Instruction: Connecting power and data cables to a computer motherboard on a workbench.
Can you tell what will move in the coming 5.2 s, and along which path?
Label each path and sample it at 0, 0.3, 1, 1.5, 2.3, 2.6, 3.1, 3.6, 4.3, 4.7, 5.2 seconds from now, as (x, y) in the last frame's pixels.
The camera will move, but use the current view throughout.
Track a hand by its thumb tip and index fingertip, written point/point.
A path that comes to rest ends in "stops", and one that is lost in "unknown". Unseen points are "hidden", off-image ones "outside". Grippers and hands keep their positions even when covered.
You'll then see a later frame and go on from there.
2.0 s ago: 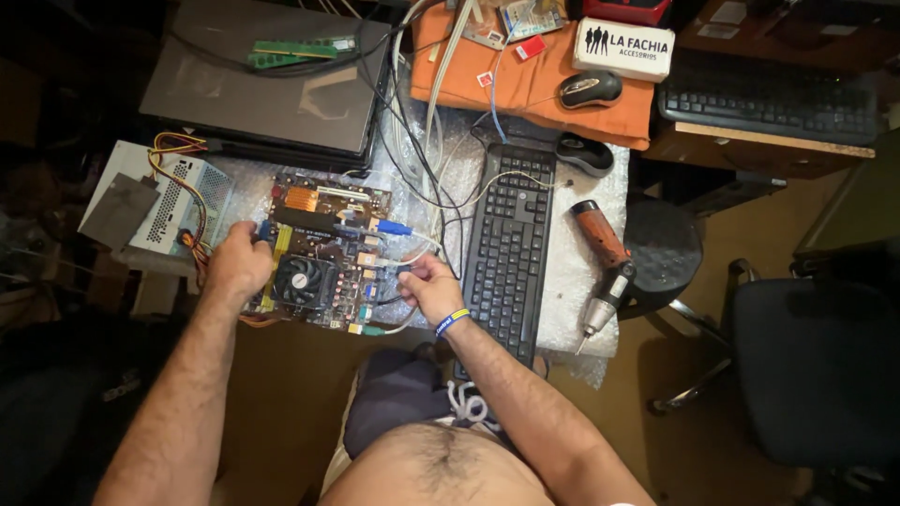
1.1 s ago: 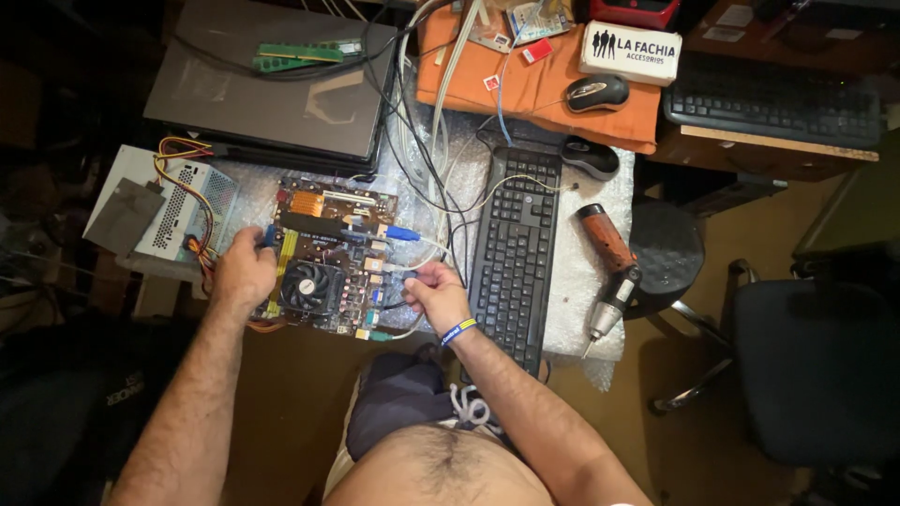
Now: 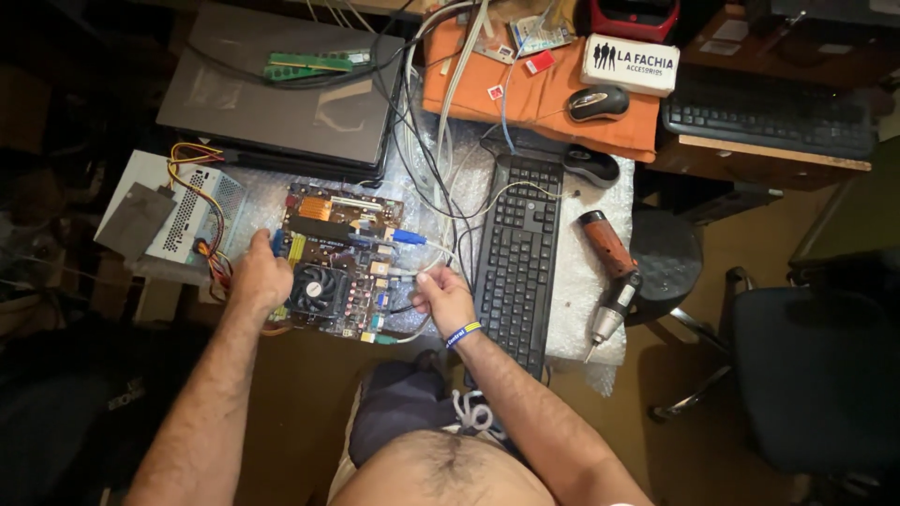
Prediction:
yellow and black CPU power cable: hidden hidden hidden hidden hidden hidden hidden hidden (242, 308) (207, 324) (202, 327)
left hand: (281, 259)/(270, 233) (283, 264)/(271, 239) (283, 265)/(272, 238) (284, 267)/(274, 237) (245, 409)/(228, 385) (267, 429)/(255, 407) (116, 313)/(93, 294) (149, 282)/(147, 268) (247, 322)/(231, 309) (206, 337)/(208, 332) (213, 348)/(211, 340)
right hand: (420, 277)/(418, 275) (421, 278)/(418, 283) (420, 277)/(416, 279) (419, 279)/(414, 280) (491, 328)/(484, 322) (498, 319)/(489, 314) (431, 297)/(426, 287) (379, 294)/(382, 282) (367, 303)/(372, 290) (328, 306)/(332, 293) (225, 325)/(228, 304)

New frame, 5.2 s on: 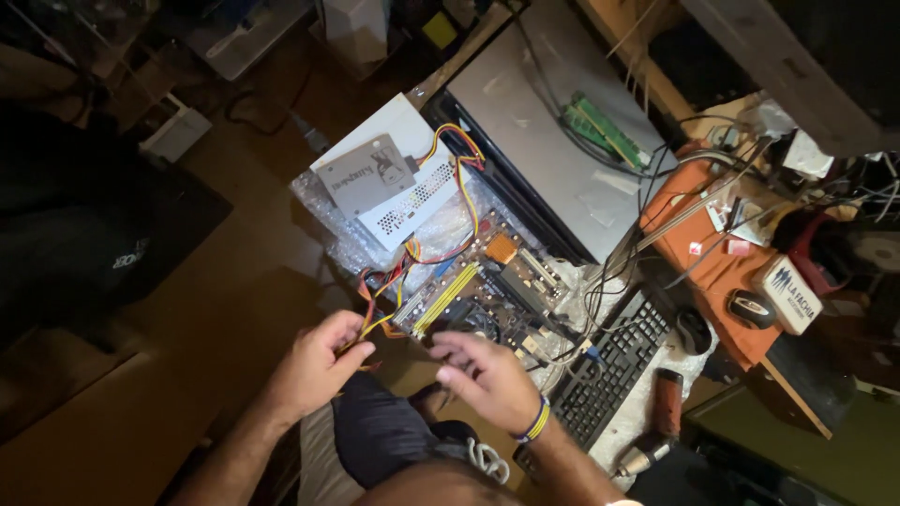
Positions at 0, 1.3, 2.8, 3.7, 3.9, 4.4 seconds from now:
multicolored main power cable with black connector: (390, 329) (390, 329) (384, 342) (404, 350) (413, 353) (406, 368)
yellow and black CPU power cable: (374, 325) (377, 333) (329, 291) stops
left hand: (368, 347)/(367, 335) (379, 352)/(397, 322) (371, 345)/(381, 326) (393, 352)/(393, 326) (402, 363)/(400, 337) (393, 376)/(409, 343)
right hand: (439, 370)/(434, 336) (463, 406)/(452, 371) (476, 435)/(464, 391) (420, 390)/(425, 332) (422, 386)/(430, 330) (410, 384)/(408, 343)

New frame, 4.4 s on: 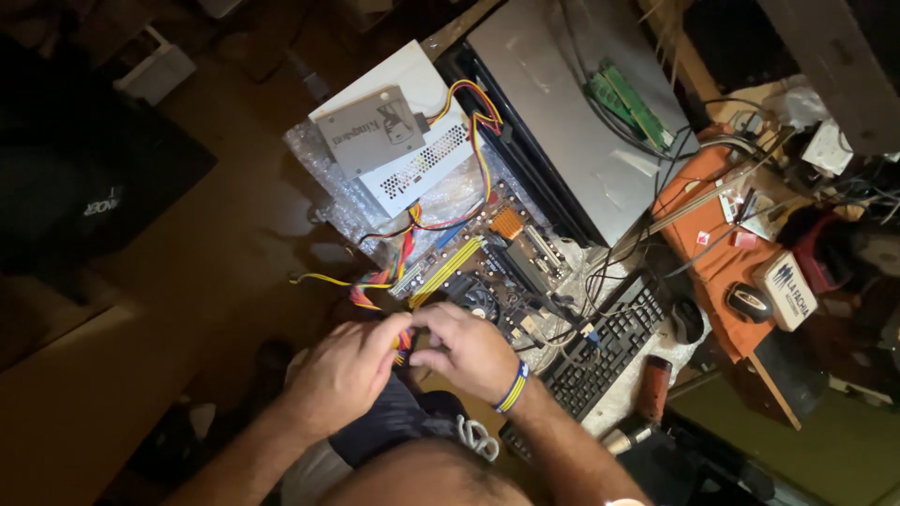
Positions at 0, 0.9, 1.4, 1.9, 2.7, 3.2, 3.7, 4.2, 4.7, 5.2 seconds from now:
multicolored main power cable with black connector: (404, 344) (391, 268) (403, 273) (403, 271) (391, 278) (408, 262) (402, 266) stops
left hand: (389, 352)/(408, 320) (399, 304)/(382, 282) (401, 300)/(389, 278) (398, 296)/(395, 281) (400, 297)/(390, 274) (401, 294)/(396, 271) (404, 301)/(393, 276) (402, 290)/(393, 275) (387, 289)/(392, 277) (389, 290)/(394, 279)
right hand: (407, 361)/(407, 319) (402, 276)/(399, 267) (409, 280)/(412, 271) (415, 278)/(419, 267) (397, 289)/(404, 282) (420, 271)/(420, 263) (416, 279)/(415, 271) stops

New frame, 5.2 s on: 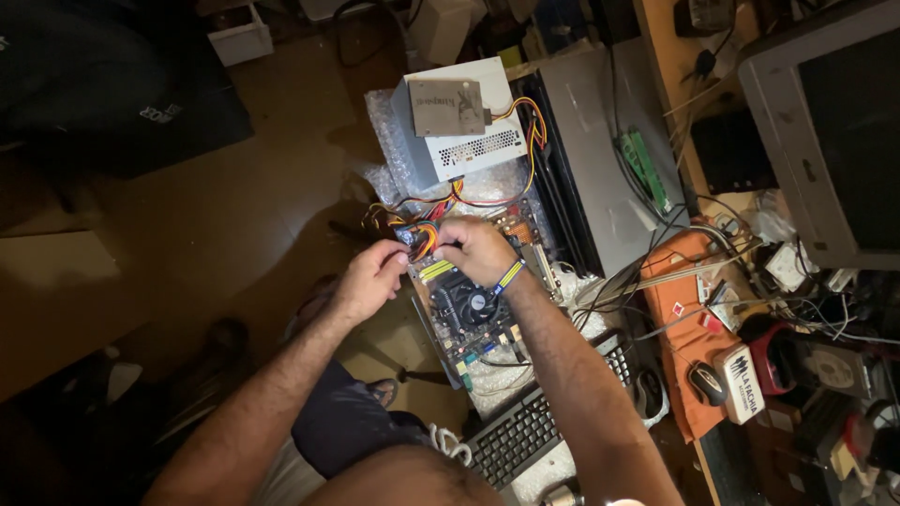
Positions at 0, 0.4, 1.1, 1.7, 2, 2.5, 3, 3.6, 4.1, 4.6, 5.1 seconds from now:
left hand: (404, 258)/(410, 252) (403, 254)/(411, 252) (401, 254)/(410, 255) (406, 256)/(411, 255) (406, 255)/(411, 254) (419, 262)/(409, 252) (429, 259)/(414, 250) (424, 265)/(412, 252) (427, 264)/(416, 255) (415, 266)/(402, 261) (408, 270)/(397, 254)

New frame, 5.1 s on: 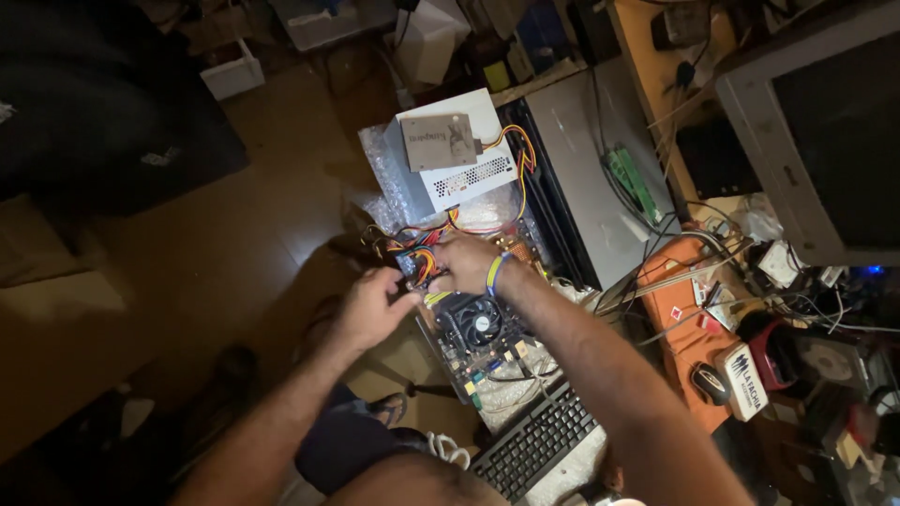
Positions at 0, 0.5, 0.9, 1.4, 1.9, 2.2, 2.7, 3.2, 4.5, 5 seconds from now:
yellow and black CPU power cable: (374, 232) (371, 250) (340, 286) (381, 314) (368, 308) (362, 278) (435, 339) (429, 340) (438, 323) (481, 318)
left hand: (410, 294)/(399, 278) (369, 256)/(369, 253) (337, 319)/(339, 296) (392, 366)/(395, 338) (384, 345)/(389, 334) (365, 320)/(380, 306) (458, 411)/(457, 408) (447, 413)/(445, 413) (467, 391)/(468, 387) (430, 387)/(433, 371)
right hand: (436, 292)/(442, 271) (480, 376)/(478, 342) (470, 432)/(464, 401) (415, 436)/(418, 400) (404, 413)/(405, 392) (422, 373)/(417, 344) (463, 443)/(461, 425) (463, 439)/(466, 427) (457, 392)/(462, 391) (456, 379)/(473, 388)

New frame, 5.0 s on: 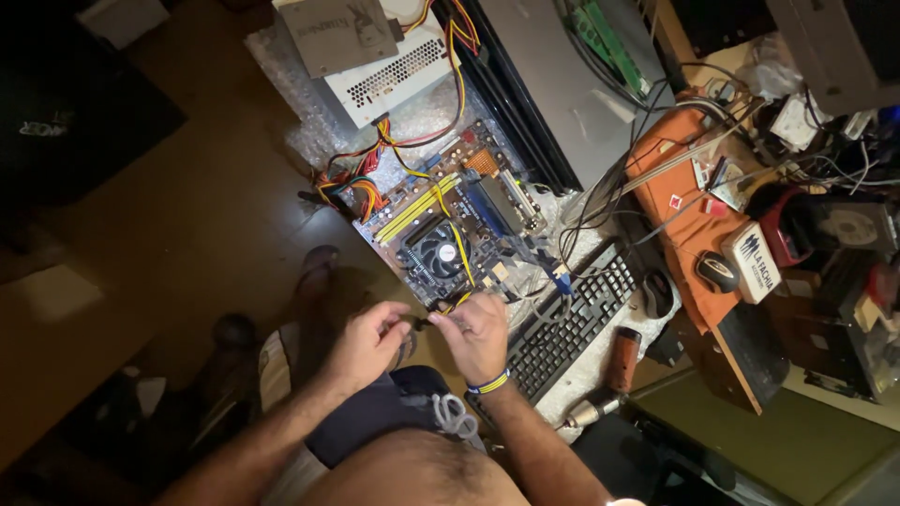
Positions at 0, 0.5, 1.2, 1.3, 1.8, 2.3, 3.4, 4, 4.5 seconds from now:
yellow and black CPU power cable: (458, 242) (447, 243) (462, 239) (455, 239) (445, 240) (444, 237) (437, 229) stops
left hand: (408, 326)/(409, 308) (412, 328)/(418, 307) (412, 332)/(422, 310) (410, 333)/(422, 311) (404, 335)/(420, 308) (403, 336)/(417, 308) (279, 287)/(283, 271) (220, 276)/(250, 272) (223, 278)/(229, 265)
right hand: (429, 314)/(451, 320) (423, 313)/(444, 318) (427, 310)/(447, 316) (423, 312)/(443, 316) (424, 311)/(447, 322) (425, 310)/(446, 319) (666, 152)/(657, 145) (640, 83)/(646, 74) (646, 87)/(654, 77)

